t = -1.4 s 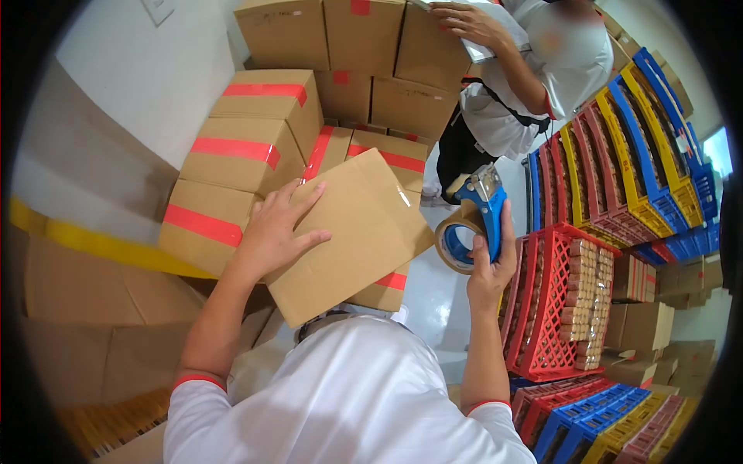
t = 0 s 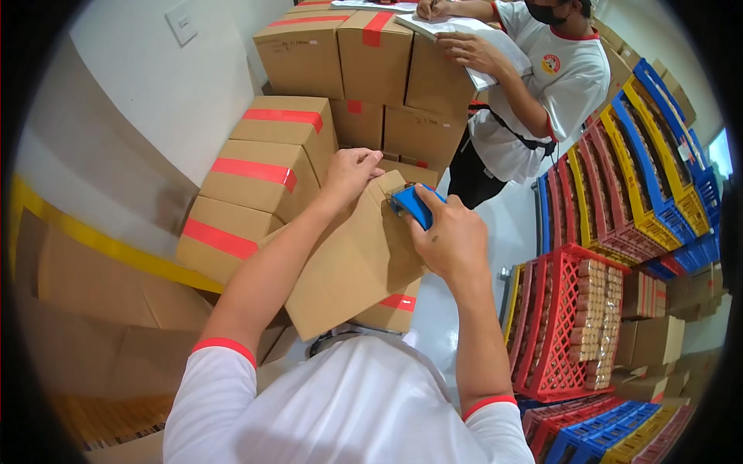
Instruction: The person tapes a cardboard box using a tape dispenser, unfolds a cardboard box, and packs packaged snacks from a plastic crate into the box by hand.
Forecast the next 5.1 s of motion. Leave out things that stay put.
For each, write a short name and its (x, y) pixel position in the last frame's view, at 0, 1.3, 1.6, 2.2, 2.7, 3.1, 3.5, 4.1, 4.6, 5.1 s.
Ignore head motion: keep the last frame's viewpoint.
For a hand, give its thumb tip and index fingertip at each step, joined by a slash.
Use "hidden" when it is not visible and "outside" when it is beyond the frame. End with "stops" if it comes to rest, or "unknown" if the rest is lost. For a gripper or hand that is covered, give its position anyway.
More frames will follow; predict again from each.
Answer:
blue tape dispenser: (416, 209) (454, 275) (473, 281) (425, 198) (409, 240) (390, 158) (400, 169) (398, 257) (360, 262) (360, 262)
small metal scissors: hidden hidden hidden hidden hidden (494, 109) (494, 109) (494, 109) (463, 159) (489, 248)
left hand: (381, 154)/(381, 158) (435, 252)/(443, 211) (435, 257)/(447, 217) (424, 263)/(459, 218) (357, 188)/(348, 197) (373, 186)/(370, 185) (377, 177)/(370, 188) (331, 134)/(344, 137) (234, 197)/(253, 189) (281, 216)/(289, 207)
right hand: (415, 222)/(424, 189) (453, 297)/(456, 268) (476, 280)/(486, 266) (438, 198)/(433, 195) (422, 265)/(417, 223) (393, 154)/(402, 124) (408, 157)/(405, 153) (415, 252)/(409, 227) (457, 162)/(464, 139) (498, 250)/(483, 245)

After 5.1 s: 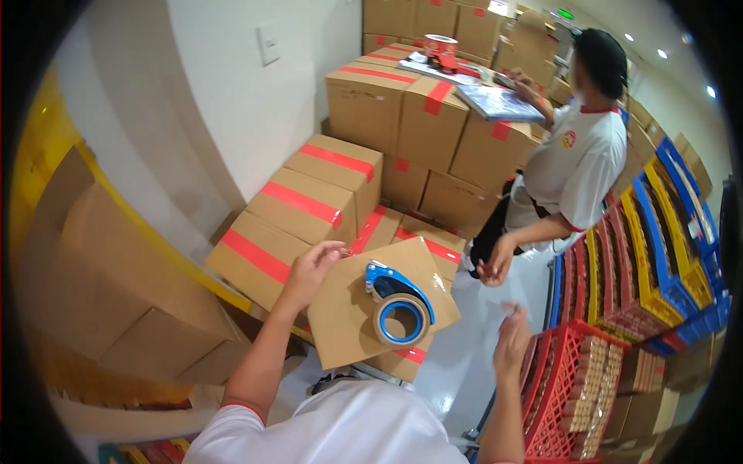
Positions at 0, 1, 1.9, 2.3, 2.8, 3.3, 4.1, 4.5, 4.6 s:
cardboard box with clear tape: (377, 302) (377, 304) (374, 305) (369, 305) (426, 315) (485, 199) (399, 33) (367, 38) (368, 39)
blue tape dispenser: (398, 306) (398, 306) (393, 304) (424, 307) (550, 311) (570, 336) (459, 46) (443, 65) (447, 74)
left hand: (335, 252)/(342, 246) (345, 264)/(343, 255) (316, 252)/(316, 240) (312, 285)/(311, 276) (333, 285)/(348, 274) (378, 308)/(364, 260) (370, 45)/(331, 27) (399, 83)/(394, 43) (400, 80)/(390, 41)
right hand: (516, 312)/(503, 308) (430, 424)/(433, 427) (395, 305)/(412, 284) (436, 316)/(442, 303) (539, 310)/(513, 296) (563, 314)/(550, 292) (456, 46)/(459, 43) (438, 67)/(438, 69) (447, 80)/(451, 86)

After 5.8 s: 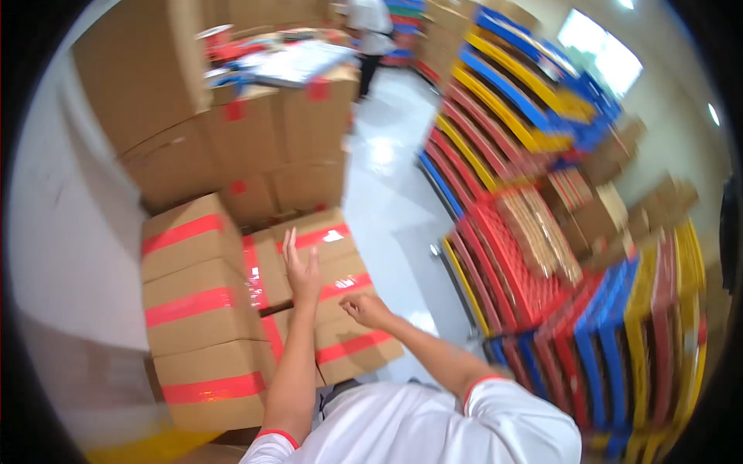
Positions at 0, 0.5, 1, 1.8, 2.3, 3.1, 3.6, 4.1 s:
stack of nested cardboard boxes: hidden outside outside outside outside outside outside (554, 457)
left hand: (313, 248)/(294, 229) (441, 375)/(442, 366) (442, 358)/(437, 356) (519, 367)/(516, 365) (522, 384)/(520, 381) (518, 371)/(514, 370) (506, 375)/(502, 369) (492, 371)/(486, 366)
right hand: (345, 306)/(342, 302) (491, 376)/(490, 371) (602, 463)/(603, 462) (542, 455)/(540, 455) unknown

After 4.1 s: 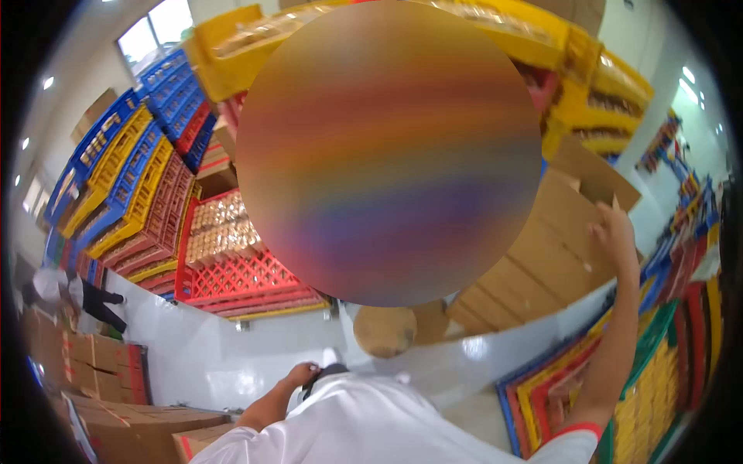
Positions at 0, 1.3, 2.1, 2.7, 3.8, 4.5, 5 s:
open cardboard box with flaps: (578, 215) (381, 333) (376, 320) (393, 321) (388, 316) (371, 326) (333, 343)
round brown stool: (384, 329) (384, 329) hidden hidden (372, 331) (354, 335) (326, 340)
left hand: (321, 369)/(319, 367) (355, 342)/(355, 308) (356, 326)/(336, 323) (357, 333)/(358, 334) (365, 339)/(356, 341) (344, 350)/(340, 347) (313, 352)/(313, 346)
right hand: (596, 228)/(598, 205) (371, 346)/(381, 350) (425, 346)/(442, 333) (446, 310)/(450, 312) (369, 355)/(373, 345) (343, 367)/(352, 356) (300, 379)/(304, 361)

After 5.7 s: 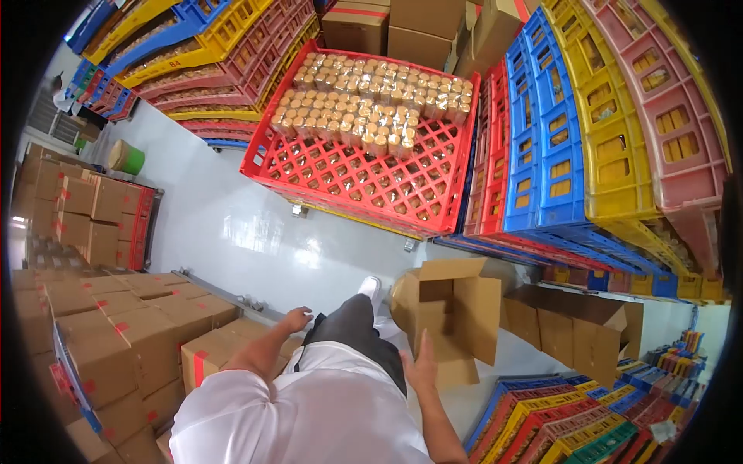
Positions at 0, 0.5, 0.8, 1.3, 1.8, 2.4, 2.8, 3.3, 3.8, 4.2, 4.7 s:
clear pack of round biscuits: (403, 132) (403, 132) (403, 132) (414, 139) (422, 137) (431, 137) (431, 137) (435, 147) (419, 153) (398, 187) (416, 174)
clear pack of round biscuits: (377, 128) (377, 128) (377, 128) (377, 128) (377, 128) (394, 122) (408, 133) (411, 143) (394, 152) (372, 181) (383, 163)
clear pack of round biscuits: (353, 122) (353, 122) (353, 122) (353, 122) (353, 122) (353, 122) (361, 115) (386, 137) (369, 144) (344, 171) (354, 145)
left hand: (312, 317)/(310, 312) (309, 260)/(310, 263) (279, 251)/(281, 252) (285, 265)/(286, 265) (298, 231)/(302, 230) (359, 139)/(351, 120) (369, 127)/(368, 108) (367, 129)/(372, 121) (377, 143)/(369, 130) (345, 179)/(337, 162) (357, 164)/(344, 141)
right hand: (402, 353)/(425, 332) (395, 220)/(403, 198) (389, 159)/(394, 140) (425, 158)/(430, 147) (412, 151)/(432, 130) (392, 135)/(398, 128) (397, 142)/(412, 125) (437, 144)/(448, 142) (412, 154)/(430, 154) (401, 180)/(420, 182) (416, 173)/(430, 172)

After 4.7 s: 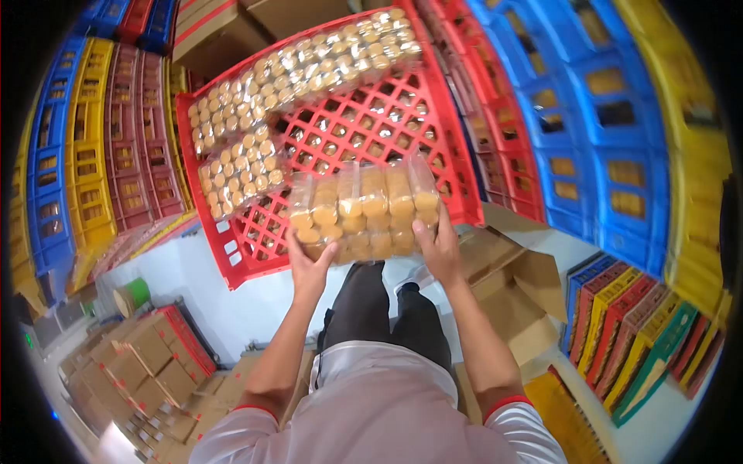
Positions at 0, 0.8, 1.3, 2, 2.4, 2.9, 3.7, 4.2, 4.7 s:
clear pack of round biscuits: (413, 206) (520, 332) (498, 296) (499, 294) (499, 294) (499, 294) hidden hidden hidden
clear pack of round biscuits: (365, 212) (511, 308) (490, 278) (489, 277) (489, 277) (489, 277) hidden hidden hidden
clear pack of round biscuits: (316, 217) (506, 285) (485, 260) (484, 261) (484, 261) hidden hidden hidden hidden
clear pack of round biscuits: (265, 159) (265, 159) (265, 159) (265, 159) (265, 159) (265, 159) (287, 146) (354, 150) (358, 149)
clear pack of round biscuits: (238, 173) (238, 173) (238, 173) (238, 173) (238, 173) (238, 173) (243, 162) (305, 154) (317, 158)
left hand: (337, 244)/(302, 219) (512, 293)/(509, 262) (497, 274)/(494, 259) (500, 262)/(492, 259) (483, 275)/(478, 265) (327, 233)/(312, 217) (260, 169)/(234, 154) (287, 172)/(296, 155) (259, 173)/(244, 159)
right hand: (416, 222)/(429, 193) (524, 332)/(528, 325) (502, 290)/(502, 287) (542, 328)/(545, 320) (536, 331)/(539, 323) (545, 303)/(560, 286) (294, 172)/(281, 141) (345, 166)/(353, 133) (357, 162)/(365, 132)

